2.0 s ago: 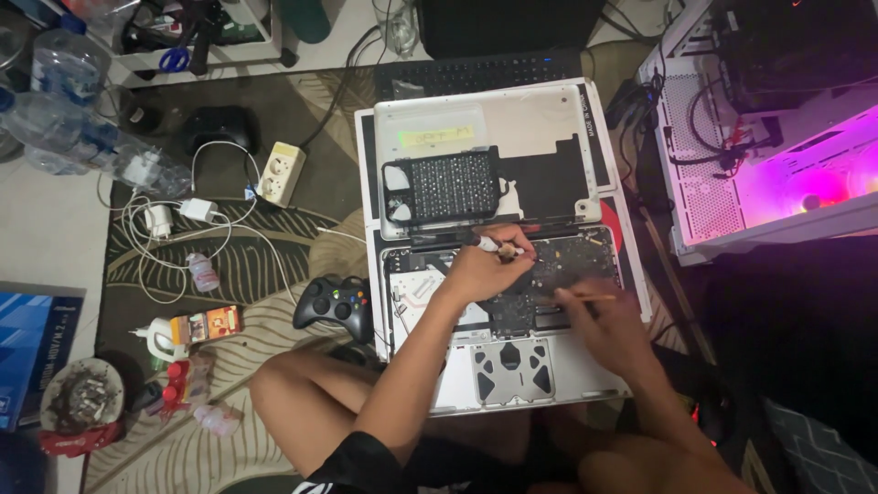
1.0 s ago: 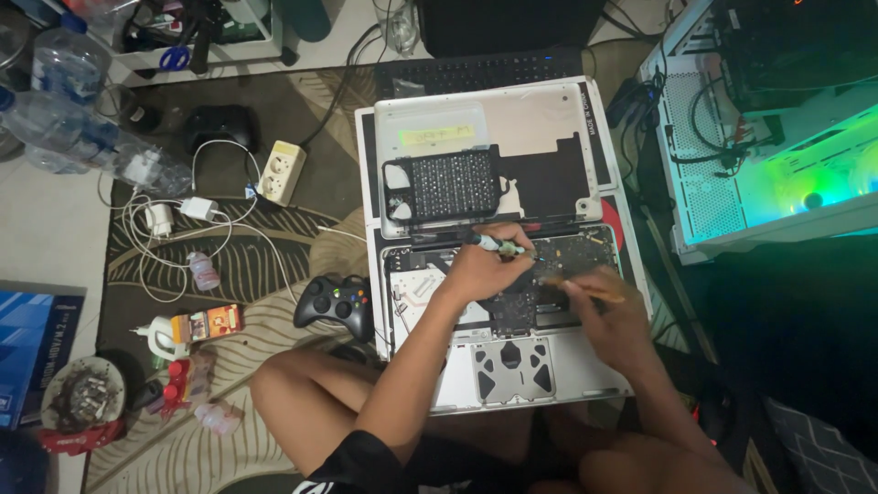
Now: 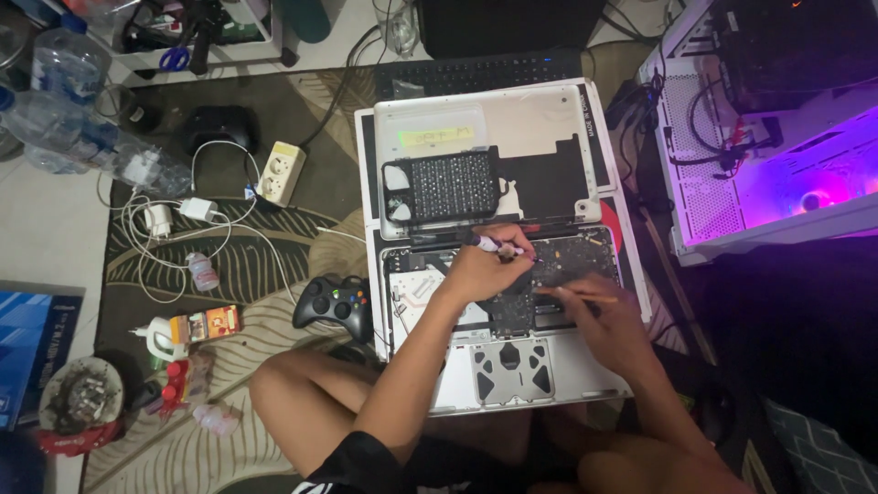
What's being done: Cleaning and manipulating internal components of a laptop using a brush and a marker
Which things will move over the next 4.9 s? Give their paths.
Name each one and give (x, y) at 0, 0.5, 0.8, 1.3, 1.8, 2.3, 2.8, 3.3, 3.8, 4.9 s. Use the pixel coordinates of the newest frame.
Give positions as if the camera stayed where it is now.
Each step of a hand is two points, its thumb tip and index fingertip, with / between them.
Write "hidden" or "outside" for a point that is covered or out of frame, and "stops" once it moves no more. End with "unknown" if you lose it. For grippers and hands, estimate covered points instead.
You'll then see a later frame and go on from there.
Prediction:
right hand: (560, 293)/(561, 307) (558, 294)/(556, 302) (556, 296)/(553, 301) (553, 297)/(549, 301) (554, 297)/(548, 301) (554, 297)/(548, 301) (552, 296)/(547, 298) (552, 296)/(543, 298) stops

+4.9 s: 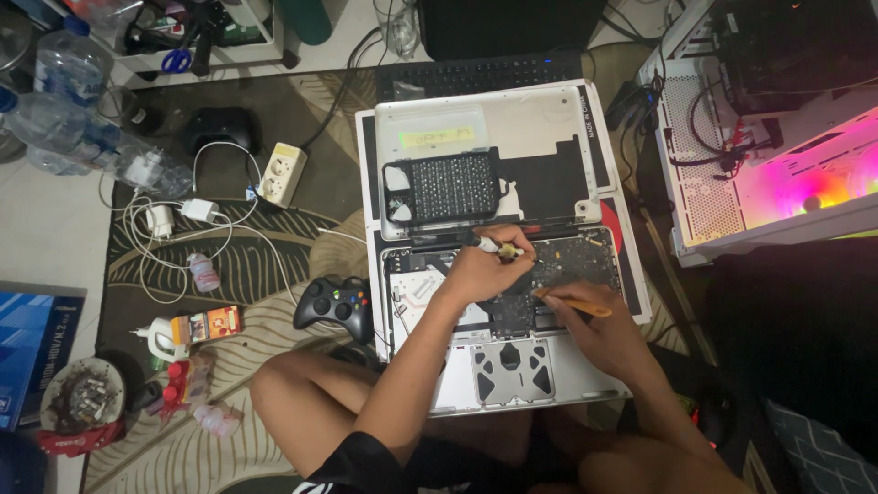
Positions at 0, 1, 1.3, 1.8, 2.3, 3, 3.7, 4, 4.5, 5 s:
right hand: (549, 299)/(540, 303) (552, 301)/(543, 305) (549, 299)/(545, 306) (553, 301)/(549, 304) (558, 300)/(561, 299) (559, 297)/(561, 293) stops

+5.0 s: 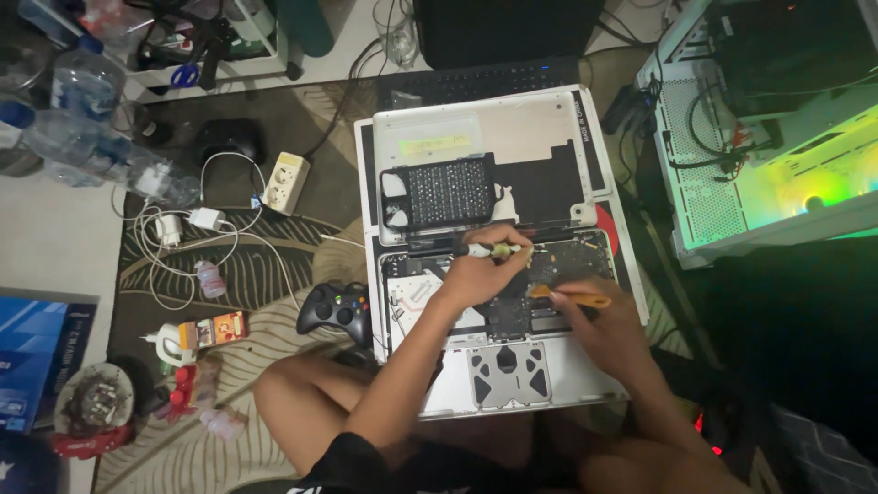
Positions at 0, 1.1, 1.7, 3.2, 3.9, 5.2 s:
small orange-handled brush: (569, 296) (564, 285) (569, 266) (591, 267) (614, 266) (639, 270)
white marker with black cap: (491, 250) (454, 285) stops
left hand: (524, 251)/(528, 243) (486, 282)/(490, 276) stops
right hand: (552, 300)/(558, 292) (549, 284)/(556, 291) (554, 264)/(557, 269) (575, 261)/(574, 274) (606, 256)/(600, 275) (640, 256)/(626, 278)

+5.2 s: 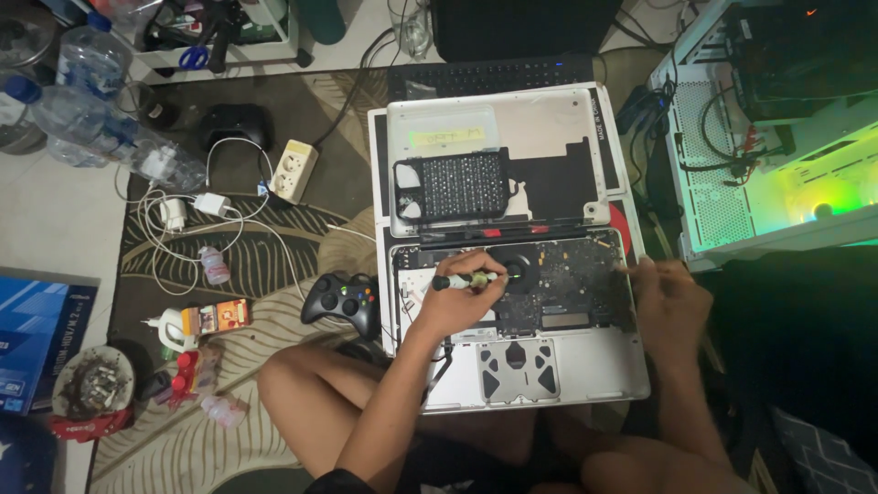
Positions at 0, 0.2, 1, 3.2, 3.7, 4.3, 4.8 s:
small orange-handled brush: (653, 273) (653, 271) (639, 279) (641, 275) (638, 275) (635, 273) (644, 266)
white marker with black cap: (469, 280) (469, 279) (470, 279) hidden hidden (451, 301) (461, 270)
right hand: (655, 259)/(640, 281) (646, 263)/(640, 279) (636, 263)/(627, 278) (627, 266)/(618, 279) (621, 267)/(614, 279) (617, 265)/(609, 275) (637, 260)/(633, 267)

